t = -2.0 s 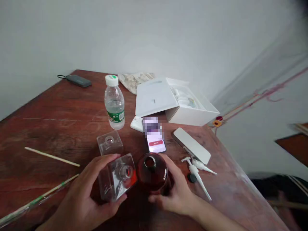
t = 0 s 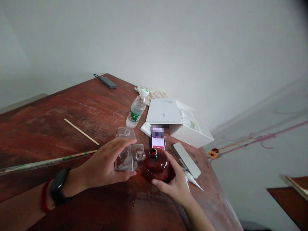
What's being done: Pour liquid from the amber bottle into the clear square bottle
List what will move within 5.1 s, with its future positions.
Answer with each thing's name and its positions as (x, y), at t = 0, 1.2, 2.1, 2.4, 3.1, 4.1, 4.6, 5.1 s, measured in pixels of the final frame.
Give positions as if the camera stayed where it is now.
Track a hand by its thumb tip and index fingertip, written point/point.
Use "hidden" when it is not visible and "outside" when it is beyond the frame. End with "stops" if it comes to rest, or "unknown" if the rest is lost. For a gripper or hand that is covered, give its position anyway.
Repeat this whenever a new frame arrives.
left hand: (132, 168)/(137, 142) (133, 169)/(137, 145) (133, 171)/(137, 146) stops
right hand: (152, 181)/(158, 152) (154, 176)/(158, 151) (158, 175)/(158, 153) (158, 174)/(158, 154) (161, 174)/(159, 154) stops

